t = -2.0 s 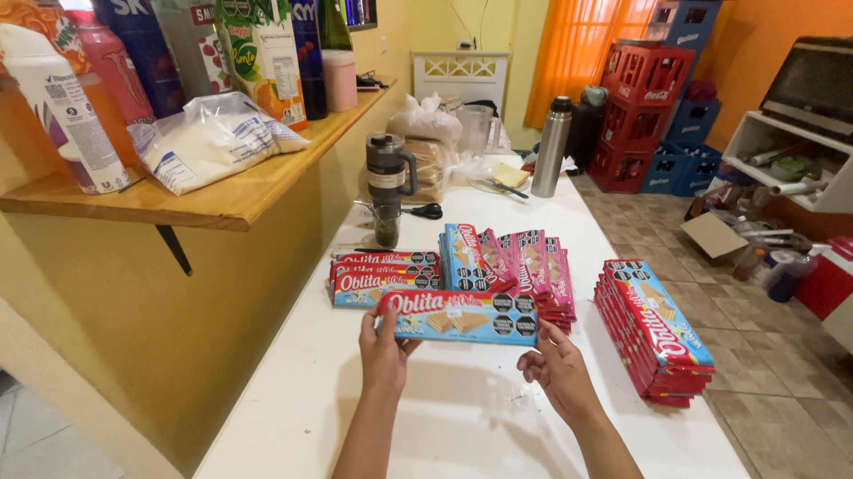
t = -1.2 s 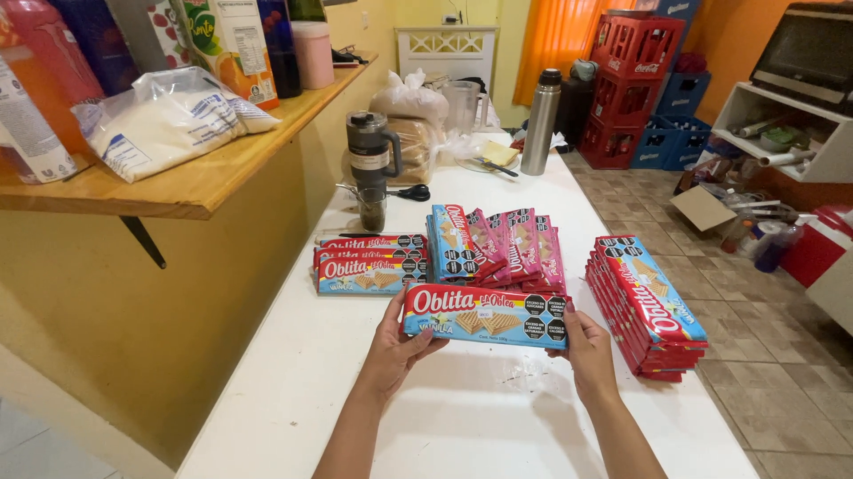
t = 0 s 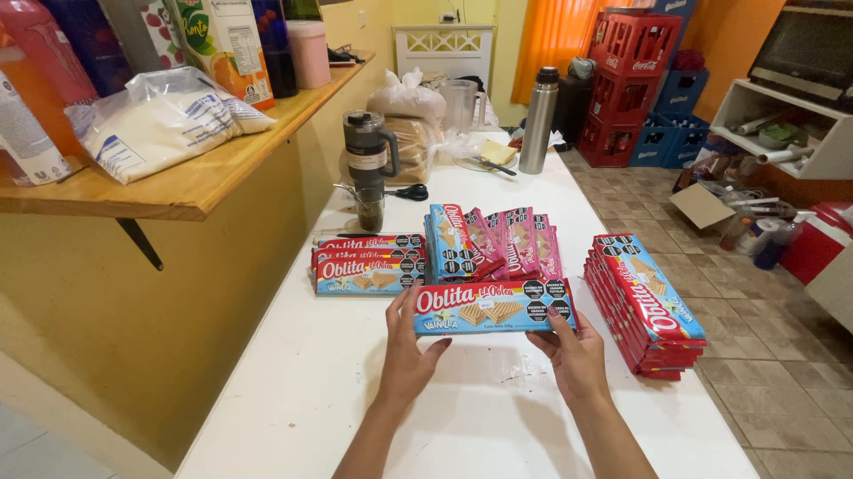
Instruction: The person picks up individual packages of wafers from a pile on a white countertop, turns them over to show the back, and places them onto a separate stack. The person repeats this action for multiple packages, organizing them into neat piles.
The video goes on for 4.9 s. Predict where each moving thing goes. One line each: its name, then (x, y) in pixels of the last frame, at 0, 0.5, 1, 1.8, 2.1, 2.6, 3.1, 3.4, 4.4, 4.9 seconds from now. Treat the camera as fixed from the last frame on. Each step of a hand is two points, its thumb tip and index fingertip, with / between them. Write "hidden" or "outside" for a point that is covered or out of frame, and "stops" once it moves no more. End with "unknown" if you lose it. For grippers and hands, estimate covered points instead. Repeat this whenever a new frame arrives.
blue and red Oblita wafer pack: (493, 307) (450, 305) (455, 303) (464, 294) (465, 294) (472, 301) (527, 305) (631, 251) (653, 273) (645, 268)
left hand: (450, 339)/(408, 285) (472, 325)/(469, 319) (431, 309)/(433, 298) (428, 312)/(426, 296) (428, 313)/(427, 296) (431, 316)/(429, 299) (454, 330)/(446, 304) (445, 330)/(442, 316) (450, 339)/(453, 325) (421, 324)/(422, 313)
right hand: (549, 311)/(548, 305) (470, 361)/(481, 317) (522, 323)/(528, 310) (542, 315)/(543, 291) (541, 315)/(543, 292) (545, 314)/(545, 295) (570, 328)/(580, 305) (662, 283)/(648, 269) (672, 322)/(638, 286) (681, 343)/(648, 282)

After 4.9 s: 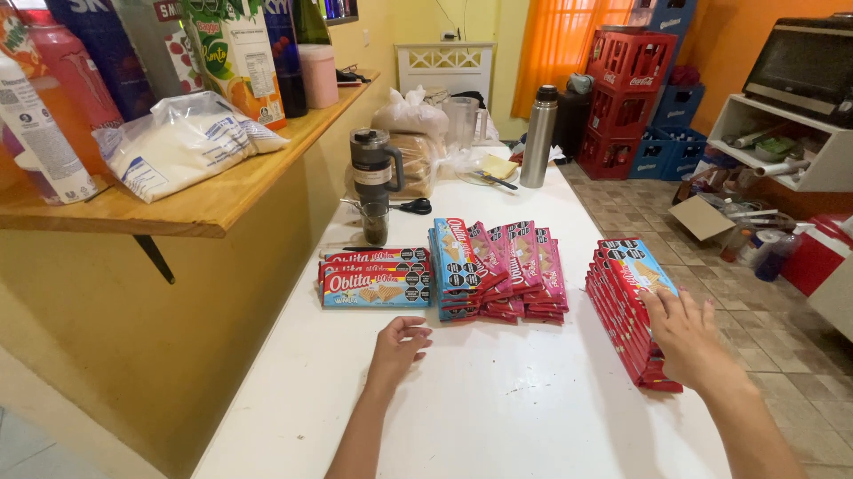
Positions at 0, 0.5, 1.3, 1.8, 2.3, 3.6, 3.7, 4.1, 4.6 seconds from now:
blue and red Oblita wafer pack: (376, 287) (380, 282) (446, 360) (487, 331) (485, 318) (446, 318) (453, 315) (465, 311) (471, 312)
left hand: (425, 334)/(425, 323) (380, 300)/(387, 264) (421, 368)/(416, 347) (420, 318)/(409, 316) (422, 314)/(430, 320) (457, 341)/(457, 321) (463, 332)/(455, 314) (450, 326)/(454, 309) (442, 325)/(448, 313)
right hand: (679, 353)/(646, 294) (628, 372)/(609, 320) (488, 353)/(484, 322) (547, 323)/(521, 335) (556, 319)/(539, 328) (465, 378)/(473, 334) (486, 355)/(509, 315) (528, 330)/(538, 308) (535, 331)/(542, 308)

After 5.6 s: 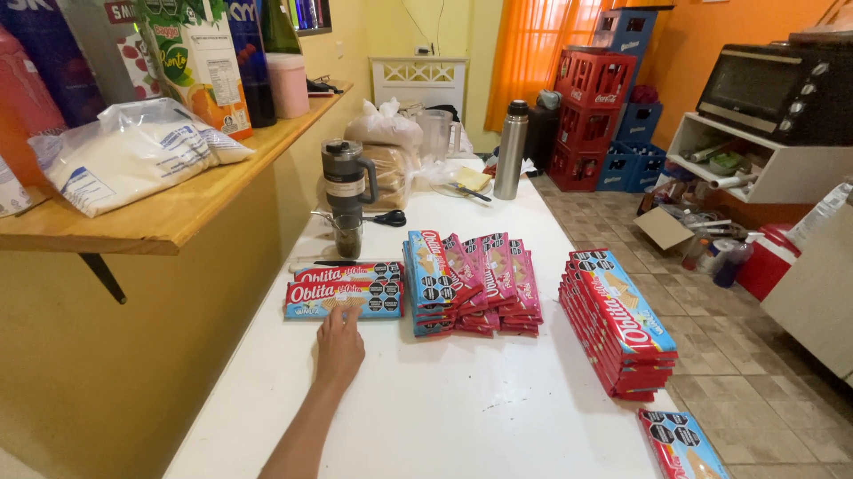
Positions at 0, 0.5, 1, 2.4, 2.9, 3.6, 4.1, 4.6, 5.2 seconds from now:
blue and red Oblita wafer pack: (343, 299) (344, 298) (327, 322) (471, 299) (470, 298) (469, 297) (422, 281) (452, 284) (467, 283)
left hand: (356, 332)/(360, 313) (334, 318)/(352, 282) (318, 350)/(322, 300) (374, 272)/(402, 283) (377, 276)/(399, 284) (461, 340)/(420, 260) (463, 291)/(457, 285) (420, 275)/(405, 261) (397, 270)/(395, 265)

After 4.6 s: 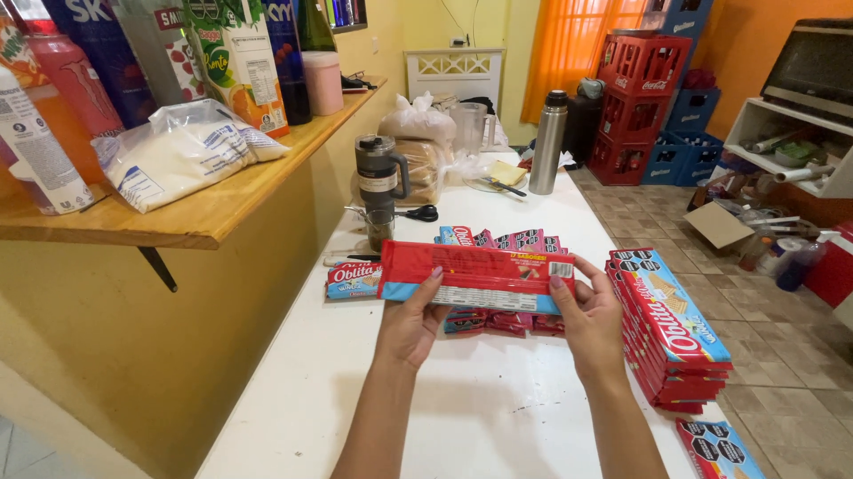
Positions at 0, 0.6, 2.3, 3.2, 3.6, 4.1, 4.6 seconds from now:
blue and red Oblita wafer pack: (477, 278) (493, 277) hidden outside outside outside (751, 477)
blue and red Oblita wafer pack: (356, 279) (356, 279) (383, 280) (376, 303) (359, 327) (359, 336) (355, 333)
blue and red Oblita wafer pack: hidden hidden hidden (382, 320) (365, 343) (363, 351) (361, 352)
left hand: (445, 268)/(431, 254) (422, 263)/(420, 258) (375, 305)/(388, 265) (364, 327)/(368, 293) (345, 354)/(350, 314) (350, 360)/(347, 318) (352, 357)/(344, 317)
right hand: (547, 279)/(566, 255) (575, 273)/(588, 254) unknown

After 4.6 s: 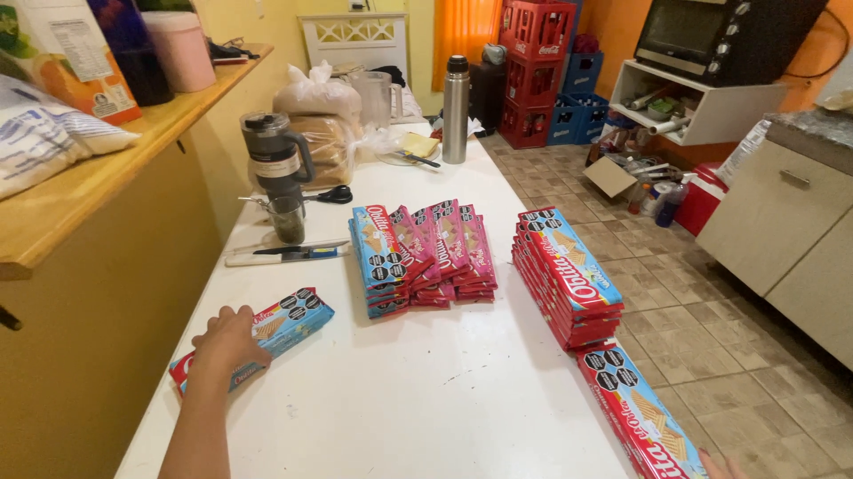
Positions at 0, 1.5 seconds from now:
blue and red Oblita wafer pack: (253, 338) (414, 266)
blue and red Oblita wafer pack: (269, 355) (239, 367)
left hand: (263, 361)/(249, 318) (324, 247)/(343, 252)
right hand: (725, 476)/(727, 443) (508, 242)/(496, 257)

